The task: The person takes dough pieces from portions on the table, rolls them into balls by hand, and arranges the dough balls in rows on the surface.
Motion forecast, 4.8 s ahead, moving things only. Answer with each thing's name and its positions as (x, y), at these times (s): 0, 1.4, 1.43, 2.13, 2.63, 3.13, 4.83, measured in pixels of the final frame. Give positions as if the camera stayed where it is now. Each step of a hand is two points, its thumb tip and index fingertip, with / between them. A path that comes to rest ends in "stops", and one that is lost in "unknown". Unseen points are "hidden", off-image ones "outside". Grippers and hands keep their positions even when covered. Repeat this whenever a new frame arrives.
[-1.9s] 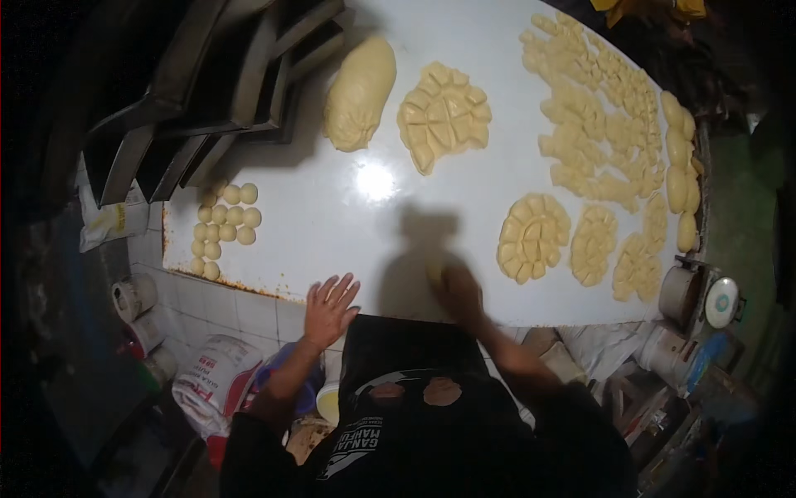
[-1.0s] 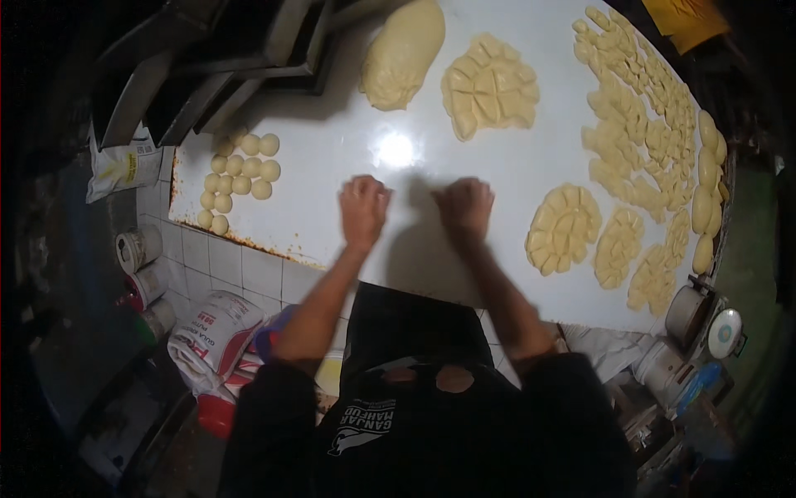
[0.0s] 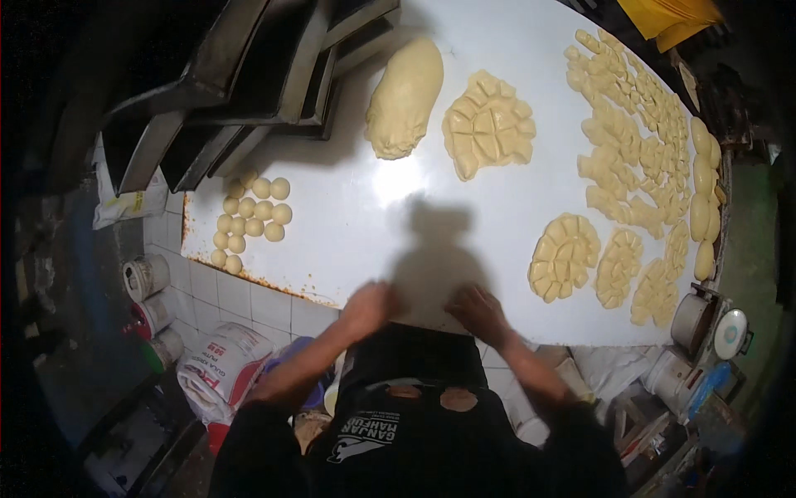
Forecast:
small dough ball: hidden hidden hidden hidden (470, 241) hidden (265, 253)
left hand: (394, 292)/(390, 283) (408, 202)/(409, 192) (406, 232)/(406, 222) (415, 266)/(404, 268) (381, 281)/(375, 269) (326, 307)/(312, 295) (400, 257)/(407, 249)
right hand: (452, 303)/(459, 295) (432, 247)/(444, 246) (429, 258)/(440, 255) (439, 257)/(449, 250) (461, 249)/(455, 219) (360, 273)/(354, 258) (449, 210)/(447, 204)

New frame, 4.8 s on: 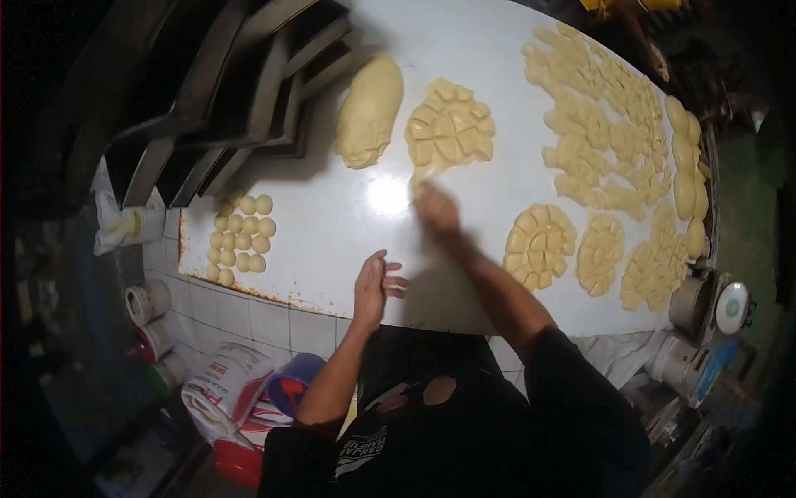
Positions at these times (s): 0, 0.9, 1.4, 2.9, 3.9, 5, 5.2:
left hand: (376, 263)/(384, 256) (386, 270)/(382, 255) (360, 276)/(355, 267) (363, 280)/(358, 279) (372, 274)/(366, 270) (337, 312)/(324, 297) (338, 330)/(329, 319)
right hand: (418, 216)/(415, 210) (400, 257)/(412, 245) (406, 261)/(418, 250) (409, 260)/(417, 251) (376, 249)/(381, 240) (337, 251)/(342, 241) (358, 262)/(362, 251)

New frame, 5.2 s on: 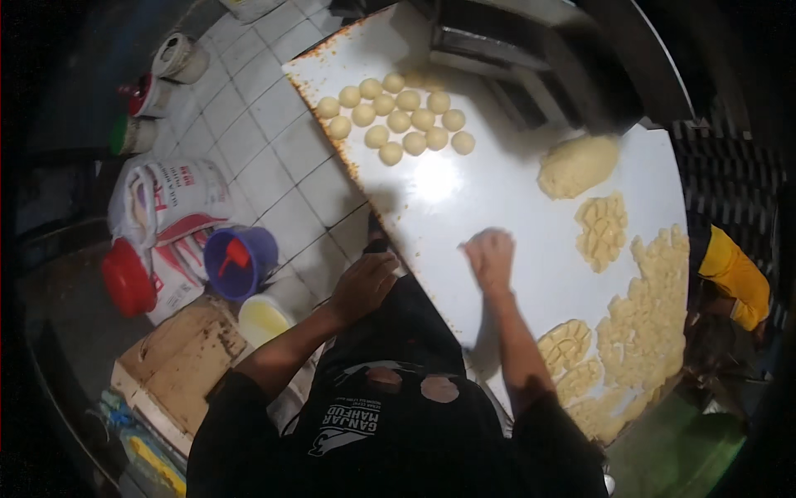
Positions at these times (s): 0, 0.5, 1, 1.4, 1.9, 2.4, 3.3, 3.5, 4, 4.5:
small dough ball: hidden (434, 193) (461, 144) stops
small dough ball: hidden hidden hidden hidden (426, 266) (409, 256) hidden hidden (497, 189) hidden
left hand: (397, 280)/(400, 264) (344, 265)/(345, 251) (438, 261)/(448, 248) (485, 270)/(491, 255) (455, 277)/(457, 258) (411, 271)/(435, 250) (455, 252)/(456, 245) (452, 267)/(455, 260) (508, 197)/(512, 188) (443, 274)/(449, 259)
right hand: (460, 241)/(473, 238) (432, 205)/(441, 172) (469, 275)/(479, 271) (571, 251)/(581, 245) (526, 278)/(545, 264) (511, 275)/(522, 267) (491, 298)/(497, 297) (489, 296)/(492, 297) (500, 254)/(503, 253) (474, 287)/(481, 288)

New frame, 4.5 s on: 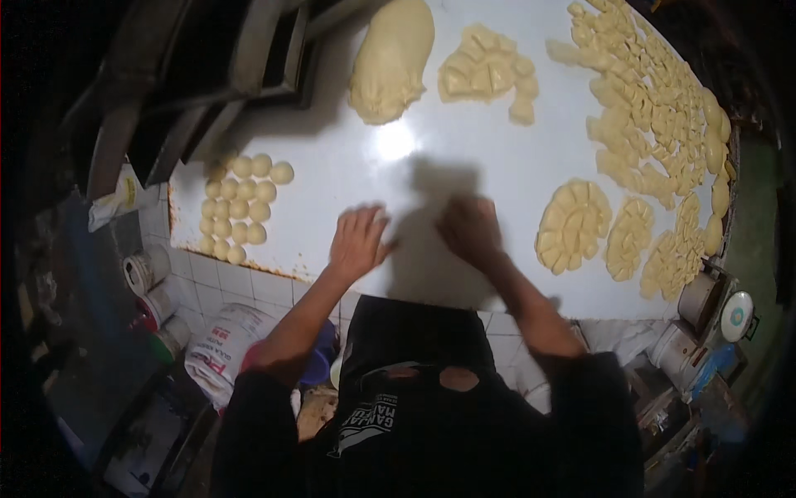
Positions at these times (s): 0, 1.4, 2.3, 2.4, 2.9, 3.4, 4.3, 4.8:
small dough ball: hidden hidden hidden (341, 280) (248, 262) stops
small dough ball: hidden hidden hidden (424, 224) hidden hidden (297, 172) (297, 172)
left hand: (393, 260)/(384, 245) (365, 266)/(364, 258) (373, 264)/(364, 257) (368, 279)/(360, 265) (330, 307)/(310, 296) (350, 304)/(336, 290) (398, 227)/(391, 210) (379, 265)/(375, 251)
right hand: (434, 242)/(442, 235) (429, 239)/(434, 231) (432, 225)/(426, 212) (431, 223)/(421, 201) (364, 273)/(355, 261) (344, 241)/(343, 226) (506, 114)/(527, 110) (505, 107)/(523, 92)

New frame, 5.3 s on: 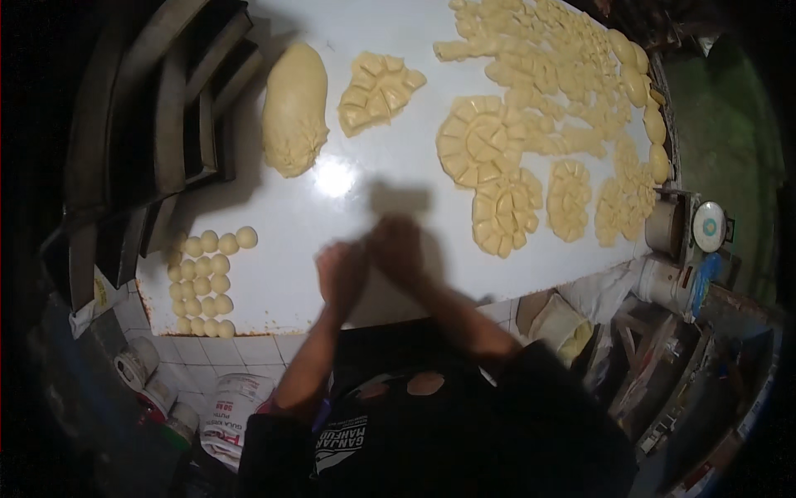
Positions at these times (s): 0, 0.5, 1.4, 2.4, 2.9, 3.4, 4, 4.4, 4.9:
small dough ball: hidden hidden hidden hidden hidden hidden hidden (281, 219) (234, 225)
left hand: (354, 271)/(349, 259) (342, 288)/(335, 284) (304, 153)/(301, 143) (356, 280)/(349, 276) (299, 152)/(294, 145) (353, 259)/(345, 256) (333, 256)/(326, 259) (357, 279)/(346, 266) (318, 286)/(296, 274)
right hand: (380, 261)/(385, 253) (401, 271)/(407, 267) (376, 297)/(375, 293) (407, 250)/(412, 241) (326, 145)/(325, 138) (364, 241)/(373, 229) (382, 229)/(390, 220) (298, 227)/(296, 193) (329, 263)/(334, 253)

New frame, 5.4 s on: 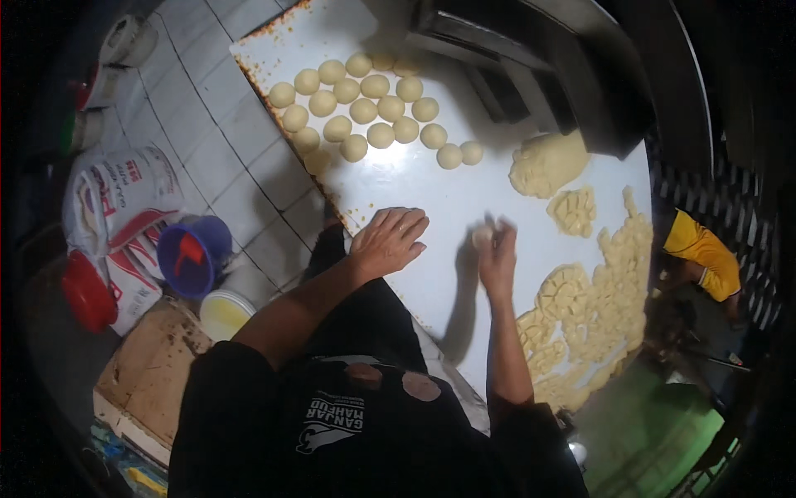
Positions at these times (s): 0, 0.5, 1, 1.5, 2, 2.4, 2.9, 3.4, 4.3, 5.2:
small dough ball: (483, 235) (467, 145) stops
small dough piece: hidden hidden hidden (465, 285) hidden hidden hidden hidden hidden (411, 159)
left hand: (421, 248)/(428, 220) (420, 250)/(431, 224) (479, 268)/(481, 250) (445, 301)/(449, 293) (437, 243)/(452, 227) (445, 258)/(445, 253) (431, 260)/(434, 253) (451, 267)/(446, 263) (414, 221)/(427, 205) (411, 280)/(414, 273)
right hand: (476, 235)/(490, 222) (475, 281)/(487, 272) (555, 232)/(564, 226) (492, 268)/(501, 258) (480, 266)/(491, 268) (458, 270)/(473, 271) (464, 284)/(477, 282) (461, 278)/(475, 278) (465, 174)/(485, 159) (511, 235)/(531, 237)

